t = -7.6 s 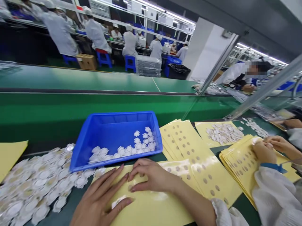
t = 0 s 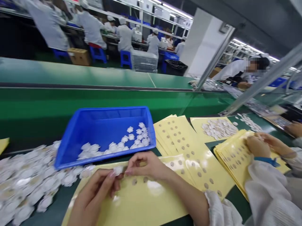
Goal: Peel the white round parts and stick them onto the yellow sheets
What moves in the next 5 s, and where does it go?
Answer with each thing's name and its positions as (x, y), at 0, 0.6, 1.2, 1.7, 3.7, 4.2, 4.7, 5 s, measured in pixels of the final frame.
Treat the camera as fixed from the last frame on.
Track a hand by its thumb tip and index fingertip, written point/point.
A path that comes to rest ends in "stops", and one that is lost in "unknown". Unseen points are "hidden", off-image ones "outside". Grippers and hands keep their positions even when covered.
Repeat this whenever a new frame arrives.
white round plastic part: (118, 170) (118, 176) (119, 176) (119, 176) hidden hidden hidden hidden
small round brown sticker: (125, 169) (119, 176) (119, 176) (119, 176) hidden hidden hidden hidden
left hand: (117, 174)/(117, 185) (117, 174)/(118, 187) (116, 174)/(118, 187) (116, 174)/(119, 188) (109, 197)/(116, 177) (127, 188)/(130, 171) (126, 186)/(130, 172) (124, 185)/(129, 171)
right hand: (123, 177)/(128, 172) (116, 174)/(127, 174) (116, 174)/(126, 174) (116, 175)/(126, 174) (131, 160)/(138, 180) (121, 189)/(129, 181) (131, 179)/(128, 175) (129, 179)/(128, 177)

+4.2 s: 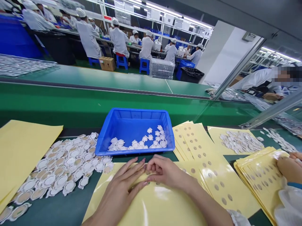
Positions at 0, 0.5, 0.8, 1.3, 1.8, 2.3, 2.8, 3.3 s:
small round brown sticker: hidden hidden hidden hidden hidden hidden (154, 163) (148, 166)
left hand: (147, 182)/(149, 166) (145, 179)/(149, 167) (144, 178)/(149, 166) (129, 164)/(136, 157) (154, 144)/(156, 141) (154, 139)/(154, 139) (147, 171)/(147, 161) (150, 172)/(148, 160)
right hand: (143, 180)/(149, 175) (149, 174)/(148, 170) (148, 174)/(147, 171) (145, 180)/(150, 175) (146, 182)/(149, 175) (146, 182)/(150, 174) (154, 166)/(153, 165) (146, 167)/(151, 167)

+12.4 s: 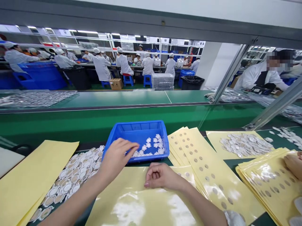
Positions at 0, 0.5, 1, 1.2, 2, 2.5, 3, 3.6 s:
white round plastic part: hidden hidden hidden hidden (141, 150) (144, 171) stops
small round brown sticker: hidden hidden hidden hidden (148, 177) (148, 171) (144, 172) (143, 172)
left hand: (138, 149)/(138, 148) (150, 145)/(147, 145) (147, 143)/(148, 140) (146, 148)/(145, 145) (142, 147)/(139, 145) (144, 171)/(147, 180) (143, 168)/(143, 182) (143, 168)/(143, 181)
right hand: (142, 195)/(146, 186) (142, 192)/(147, 184) (142, 191)/(146, 183) (141, 191)/(146, 183) (148, 179)/(150, 176) (149, 173)/(152, 173) (143, 170)/(148, 173) (144, 169)/(150, 173)

